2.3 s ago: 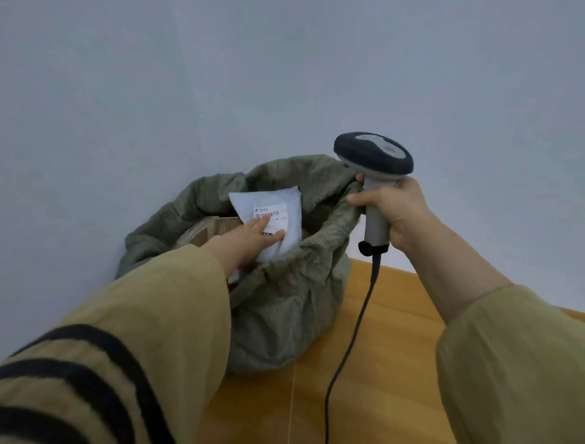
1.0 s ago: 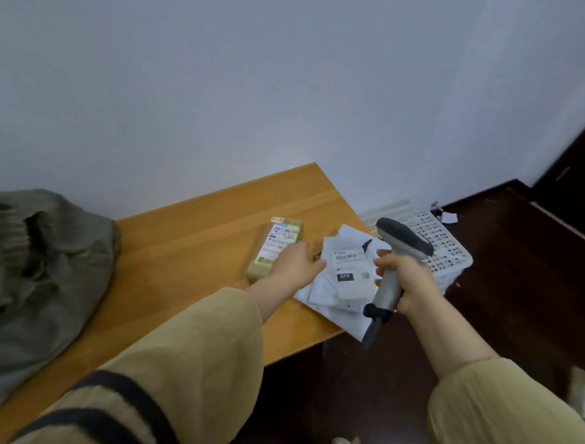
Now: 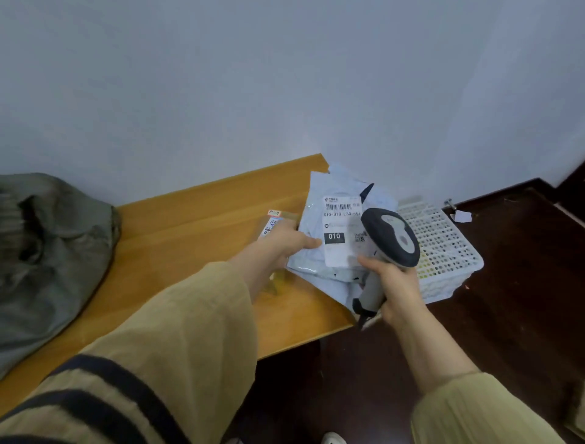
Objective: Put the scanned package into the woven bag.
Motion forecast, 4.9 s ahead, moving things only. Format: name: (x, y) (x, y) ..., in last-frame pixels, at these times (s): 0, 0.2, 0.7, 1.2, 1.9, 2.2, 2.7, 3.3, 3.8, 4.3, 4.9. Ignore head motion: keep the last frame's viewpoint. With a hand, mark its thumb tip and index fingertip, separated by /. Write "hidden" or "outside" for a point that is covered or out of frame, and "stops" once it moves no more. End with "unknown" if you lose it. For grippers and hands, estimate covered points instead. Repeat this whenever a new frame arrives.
green woven bag: (50, 256) (50, 256) (50, 256) (50, 256) (50, 256) (22, 262) (52, 258) stops
handheld barcode scanner: (384, 259) (310, 203) outside outside outside (55, 178) (322, 256) (396, 298) (370, 308) (302, 216) outside
stack of pale plastic mailers: (340, 231) (252, 178) outside outside outside outside stops
yellow-taped small box: (276, 229) (276, 229) (276, 229) (276, 229) (276, 229) (276, 229) (276, 229) (287, 253) (285, 260) (152, 187) outside
flat brown cardboard box: (367, 319) (367, 319) (367, 319) (367, 319) (367, 319) (367, 319) (367, 319) (346, 278) (332, 282) (223, 196) outside
left hand: (320, 245)/(313, 238) (240, 200)/(237, 190) outside outside outside outside (267, 263)/(244, 240) (299, 285)/(257, 257) (301, 290)/(263, 272) (211, 218)/(177, 205) outside
right hand: (354, 258)/(370, 248) (282, 209)/(295, 190) outside outside outside (18, 179)/(28, 175) (293, 255)/(305, 247) (376, 299)/(389, 295) (349, 309)/(361, 303) (270, 221)/(291, 205) outside

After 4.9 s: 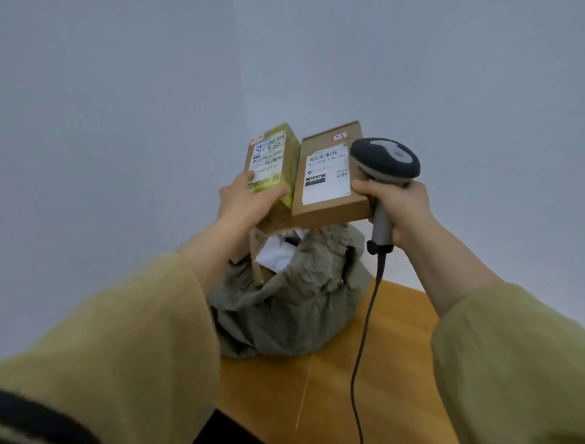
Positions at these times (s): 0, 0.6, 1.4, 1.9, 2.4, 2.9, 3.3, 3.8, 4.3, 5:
green woven bag: (288, 307) (288, 307) (261, 318) (249, 307) (260, 302) (257, 250) (257, 239) (256, 228) (281, 272) (273, 269)
handheld barcode scanner: (384, 186) (268, 178) (221, 185) (208, 180) (286, 182) (297, 116) (297, 104) (304, 81) (318, 137) (352, 177)
yellow-taped small box: (271, 169) (228, 207) (204, 195) (204, 195) (204, 195) (204, 195) (204, 195) hidden hidden hidden
flat brown cardboard box: (329, 176) (255, 191) (232, 172) (232, 172) (232, 172) (232, 172) (232, 172) (232, 172) (232, 172) hidden
left hand: (286, 186)/(252, 169) (236, 193)/(229, 206) (217, 242)/(211, 250) (206, 226)/(210, 230) (216, 212)/(212, 216) (207, 112)/(211, 117) (206, 100)/(208, 102) (191, 90)/(200, 85) (263, 151)/(262, 125) (279, 170)/(290, 167)
right hand: (352, 184)/(369, 179) (267, 188)/(277, 187) (224, 204)/(234, 196) (223, 200)/(233, 194) (307, 198)/(316, 198) (316, 125)/(322, 122) (319, 109)/(325, 107) (331, 90)/(340, 84) (339, 149)/(343, 144) (346, 184)/(340, 189)

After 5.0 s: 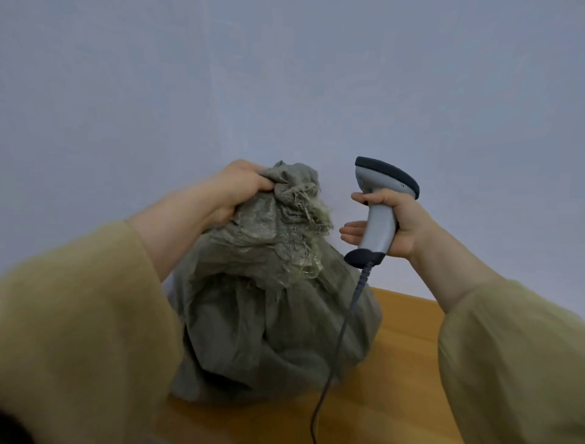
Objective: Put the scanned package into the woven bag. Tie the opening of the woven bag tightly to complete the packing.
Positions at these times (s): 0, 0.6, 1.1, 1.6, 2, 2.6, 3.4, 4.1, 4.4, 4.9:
green woven bag: (274, 307) (285, 299) (313, 305) (331, 299) (330, 314) (291, 306) (311, 234) (319, 243) (323, 237) (333, 220)
handheld barcode scanner: (382, 203) (350, 182) (424, 321) (428, 428) (430, 424) (430, 424) hidden hidden hidden hidden
left hand: (275, 191)/(289, 187) (336, 222)/(297, 171) (388, 238)/(360, 238) (411, 269)/(401, 250) (403, 242)/(377, 253) (316, 229)/(312, 193) (337, 118)/(330, 107) (304, 171)/(314, 161) (317, 142)/(358, 93) (336, 111)/(320, 118)
right hand: (356, 203)/(347, 207) (339, 178)/(335, 180) (401, 310)/(408, 319) (428, 420)/(434, 441) (430, 383)/(451, 389) (369, 191)/(362, 185) (329, 124)/(390, 68) (400, 138)/(390, 117) (399, 151)/(385, 143) (424, 135)/(420, 125)

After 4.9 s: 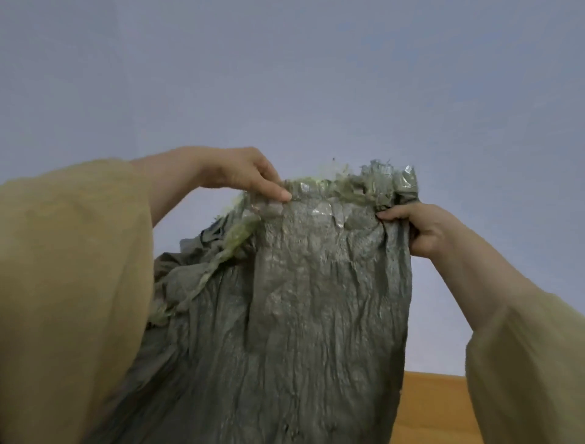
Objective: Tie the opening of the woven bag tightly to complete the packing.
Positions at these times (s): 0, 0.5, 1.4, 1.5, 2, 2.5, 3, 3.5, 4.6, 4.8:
green woven bag: (292, 320) (268, 322) (254, 351) (256, 351) (250, 338) (222, 356) (233, 375) (222, 361) (233, 386) (219, 399)
left hand: (291, 203)/(273, 207) (310, 190)/(302, 194) (238, 236)/(245, 195) (240, 258)/(262, 208) (250, 234)/(247, 234) (272, 240)/(253, 236) (218, 321)/(207, 249) (222, 226)/(231, 212) (212, 271)/(199, 239) (224, 310)/(217, 328)
right hand: (374, 224)/(368, 213) (281, 221)/(304, 185) (314, 233)/(317, 204) (318, 240)/(315, 211) (327, 223)/(340, 192) (235, 265)/(277, 212) (279, 257)/(290, 239) (273, 256)/(307, 206) (266, 254)/(290, 237) (282, 261)/(296, 243)

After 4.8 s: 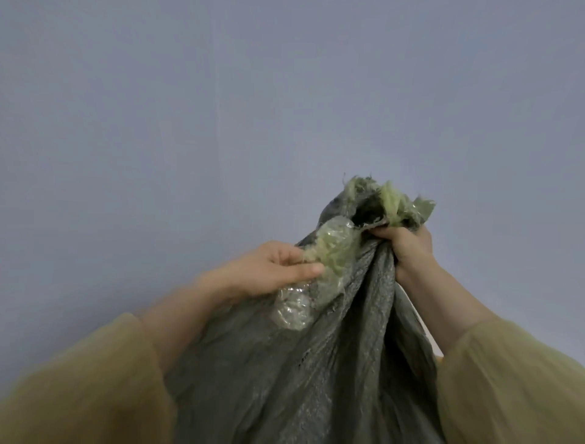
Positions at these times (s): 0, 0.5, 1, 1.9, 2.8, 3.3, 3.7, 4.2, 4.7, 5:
green woven bag: (311, 348) (320, 344) (320, 333) (329, 348) (306, 356) (298, 355) (307, 350) (306, 369) (297, 375) (297, 369)
left hand: (325, 269)/(319, 284) (314, 257)/(323, 232) (299, 217)/(310, 189) (365, 274)/(337, 215) (324, 255)/(323, 238) (316, 262)/(301, 221) (329, 232)/(319, 216) (344, 236)/(343, 244) (331, 280)/(310, 232) (329, 255)/(311, 245)
right hand: (368, 232)/(381, 216) (372, 236)/(385, 215) (367, 253)/(361, 238) (340, 255)/(333, 241) (296, 271)/(333, 200) (325, 264)/(305, 236) (328, 242)/(368, 204) (307, 258)/(350, 214) (347, 270)/(313, 241) (338, 254)/(348, 236)

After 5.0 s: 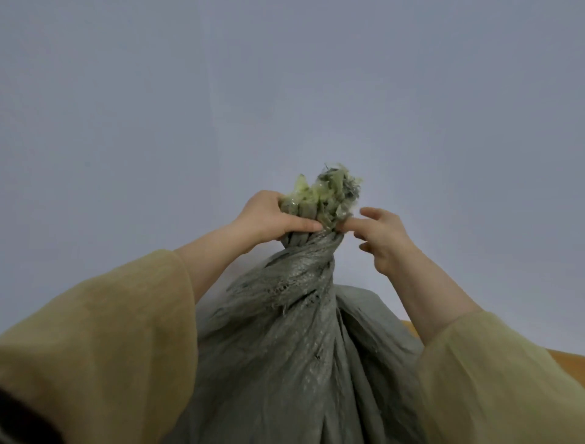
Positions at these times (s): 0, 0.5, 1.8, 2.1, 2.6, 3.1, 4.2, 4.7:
green woven bag: (297, 343) (289, 361) (301, 359) (310, 374) (308, 389) (306, 415) (302, 392) (300, 386)
left hand: (326, 231)/(309, 222) (302, 216)/(307, 231) (319, 256)/(303, 228) (332, 269)/(310, 232) (329, 285)/(328, 263) (338, 298)/(330, 272) (297, 318)/(297, 297) (313, 299)/(288, 267)
right hand: (336, 229)/(347, 211) (281, 262)/(320, 205) (330, 239)/(335, 238) (301, 256)/(324, 231) (328, 267)/(329, 258) (357, 420)/(415, 412) outside outside

